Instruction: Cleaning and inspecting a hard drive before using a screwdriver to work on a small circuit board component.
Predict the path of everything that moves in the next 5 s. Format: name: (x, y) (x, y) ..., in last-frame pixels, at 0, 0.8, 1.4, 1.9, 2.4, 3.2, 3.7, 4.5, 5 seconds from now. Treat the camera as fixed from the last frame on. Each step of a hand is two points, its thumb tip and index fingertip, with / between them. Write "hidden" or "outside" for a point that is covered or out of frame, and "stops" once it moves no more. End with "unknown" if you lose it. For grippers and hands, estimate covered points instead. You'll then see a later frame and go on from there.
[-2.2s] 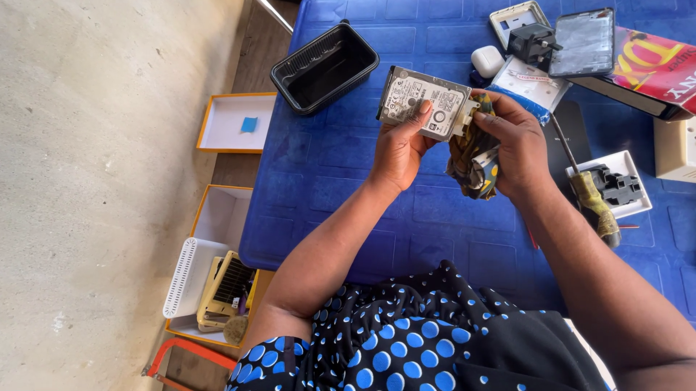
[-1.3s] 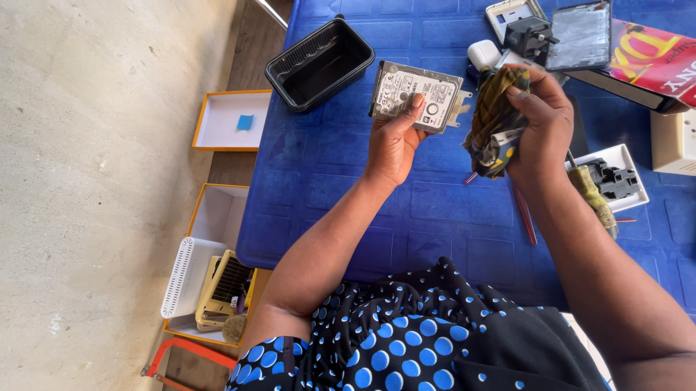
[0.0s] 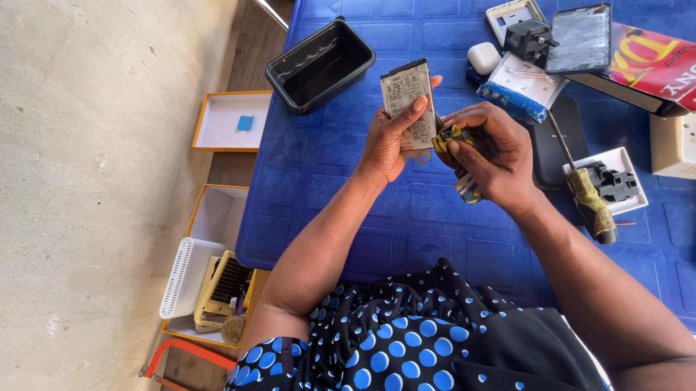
laptop hard drive with label: (410, 108) (448, 141) (425, 118) (434, 121) (413, 105) (486, 114) (448, 71) (431, 81) (425, 94)
yellow and dark patterned cloth: (462, 157) (488, 133) (471, 141) (473, 148) (447, 185) (653, 136) hidden hidden hidden
left hand: (421, 102)/(433, 83) (459, 146)/(462, 129) (424, 100)/(436, 104) (431, 104)/(442, 106) (410, 93)/(419, 91) (486, 125)/(492, 112) (437, 82)/(449, 61) (420, 88)/(421, 85) (414, 107)/(415, 102)
right hand: (450, 144)/(454, 129) (491, 102)/(499, 91) (461, 120)/(469, 110) (462, 115)/(469, 100) (432, 179)/(427, 137) (518, 130)/(528, 118) (479, 72)/(485, 65) (458, 98)/(440, 82) (448, 114)/(434, 99)

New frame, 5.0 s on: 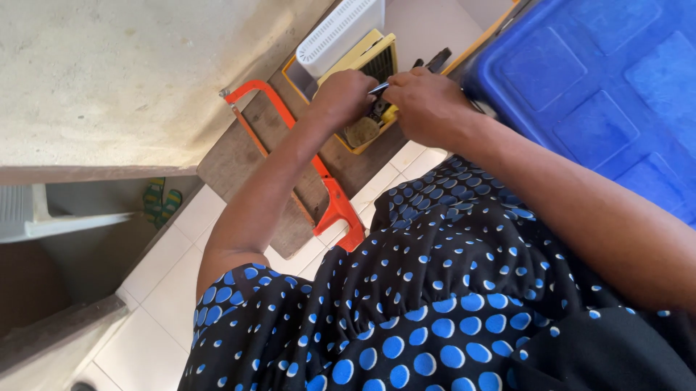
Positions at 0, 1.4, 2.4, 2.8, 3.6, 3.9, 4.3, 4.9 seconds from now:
yellow and dark patterned cloth: hidden (518, 46) (581, 45) (577, 57) (531, 89) (543, 79) (552, 74) (569, 66)
small red-handled paintbrush: hidden (520, 105) (526, 85) (504, 59) (540, 49) (548, 50) (537, 63) (536, 54)
left hand: (371, 100)/(372, 94) (504, 34)/outside (508, 90)/(505, 86) (483, 72)/(474, 70) (511, 71)/(511, 67) (518, 76)/(516, 69) (517, 83)/(523, 71) (512, 73)/(519, 66)
right hand: (404, 111)/(387, 95) (495, 27)/(493, 14) outside (588, 21)/(577, 19) (528, 60)/(523, 53) (552, 46)/(545, 42) (567, 34)/(561, 29) (607, 17)/(584, 9)

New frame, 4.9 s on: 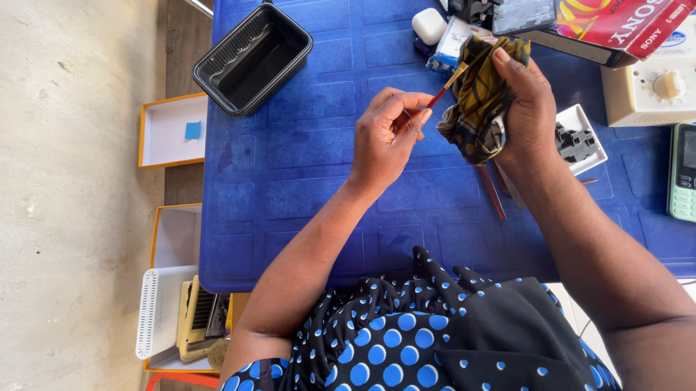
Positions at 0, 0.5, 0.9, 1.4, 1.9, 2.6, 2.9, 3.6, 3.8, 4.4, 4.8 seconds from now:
yellow and dark patterned cloth: (480, 100) (465, 110) (451, 116) (449, 116) (476, 97) (435, 130) (438, 131) (430, 138) (427, 135) (417, 138) (415, 140)
small red-handled paintbrush: (436, 99) (436, 103) (434, 94) (434, 94) (429, 108) (420, 98) (423, 96) (407, 124) (403, 123) (382, 119) (363, 113)
left hand: (428, 110)/(433, 103) (429, 113)/(431, 104) (424, 112)/(423, 104) (421, 111)/(422, 108) (421, 117)/(423, 115) (416, 111)/(417, 101) (413, 111)/(419, 106) (416, 108)/(412, 106) (412, 107)/(411, 104) (383, 95)/(391, 93) (355, 85)/(367, 88)
right hand: (504, 54)/(485, 46) (479, 67)/(467, 64) (454, 83)/(446, 79) (445, 91)/(443, 85) (490, 56)/(487, 54) (426, 108)/(421, 90) (424, 109)/(422, 97) (408, 138)/(408, 112) (405, 138)/(407, 114) (398, 146)/(399, 129) (396, 149)/(396, 131)

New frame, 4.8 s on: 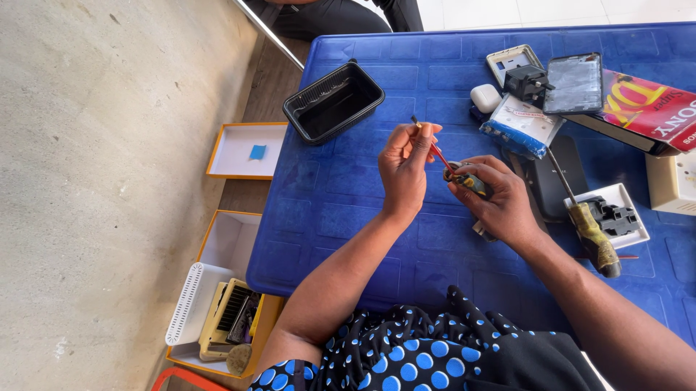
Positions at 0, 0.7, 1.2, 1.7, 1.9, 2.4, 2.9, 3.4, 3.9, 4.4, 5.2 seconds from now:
yellow and dark patterned cloth: (470, 186) (466, 190) (461, 194) (466, 189) (482, 193) (485, 190) (495, 185) (498, 182) (495, 192) (502, 189) (504, 181)
small red-handled paintbrush: (436, 152) (437, 153) (439, 154) (431, 155) (443, 153) (460, 171) (469, 182) (470, 179) (475, 184) (478, 191) (481, 181)
left hand: (429, 130)/(437, 134) (433, 128)/(442, 132) (440, 131)/(448, 141) (436, 128)/(443, 138) (445, 135)/(459, 133) (463, 153)/(468, 127) (473, 166)/(482, 137) (482, 169)/(482, 131) (487, 178)/(491, 136) (491, 185)/(491, 134) (487, 180)/(480, 129)
right hand: (451, 190)/(454, 175) (450, 200)/(451, 182) (448, 205)/(448, 188) (450, 198)/(450, 182) (470, 174)/(468, 165) (480, 168)/(476, 159) (487, 161)/(491, 150) (501, 152)/(504, 143) (495, 153)/(490, 154) (508, 147)/(501, 144) (509, 145)/(507, 146)

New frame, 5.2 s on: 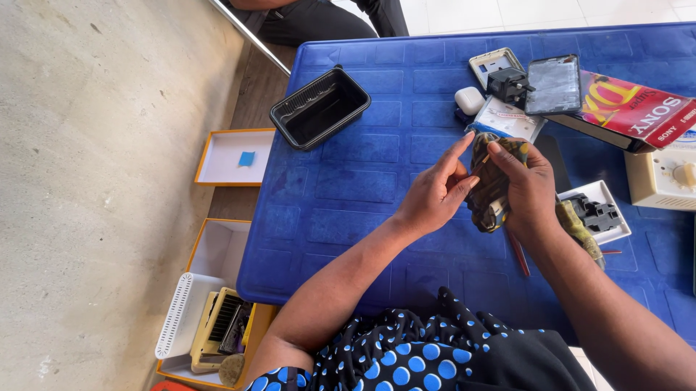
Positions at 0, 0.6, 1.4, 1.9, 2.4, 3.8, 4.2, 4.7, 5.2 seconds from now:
yellow and dark patterned cloth: (493, 182) (487, 191) (477, 197) (464, 199) (454, 194) (467, 196) (482, 188) (481, 192) (487, 190)
small red-handled paintbrush: (470, 182) (482, 162) (480, 156) (450, 166) (424, 152) (424, 141) (462, 175) (464, 179) (470, 183)
left hand: (476, 181)/(468, 132) (476, 180)/(469, 135) (468, 171)/(454, 133) (458, 156)/(456, 153) (426, 137)/(425, 139) (428, 135)/(431, 142) (467, 172)/(466, 138) (470, 180)/(465, 129) (476, 185)/(472, 133)
right hand: (496, 146)/(495, 148) (486, 156)/(484, 156) (471, 164)/(470, 162) (443, 192)/(447, 184) (433, 199)/(436, 187) (447, 182)/(452, 177) (499, 151)/(478, 151) (485, 153)/(480, 150) (496, 151)/(490, 145)

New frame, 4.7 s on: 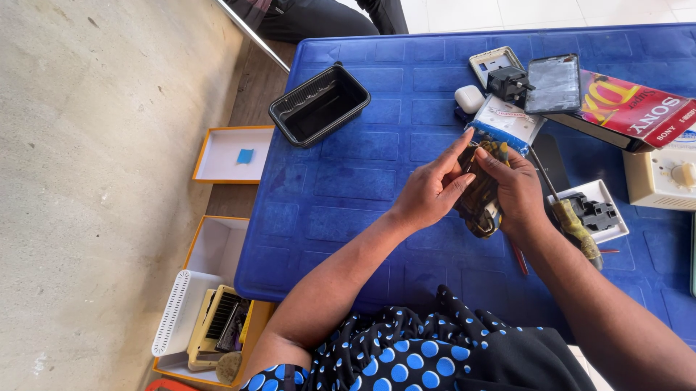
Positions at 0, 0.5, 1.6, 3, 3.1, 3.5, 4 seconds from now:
small red-handled paintbrush: (463, 177) (470, 181) (461, 179) (459, 171) (460, 170) (469, 169) (474, 157)
left hand: (469, 179)/(465, 127) (475, 183)/(472, 131) (468, 176)/(477, 139) (463, 166)/(468, 131) (463, 169)/(468, 133) (468, 175)/(471, 130) (468, 175)/(466, 129)
right hand: (485, 151)/(479, 149) (496, 149)/(490, 143) (480, 154)/(471, 156) (486, 149)/(475, 149) (479, 153)/(468, 158) stops

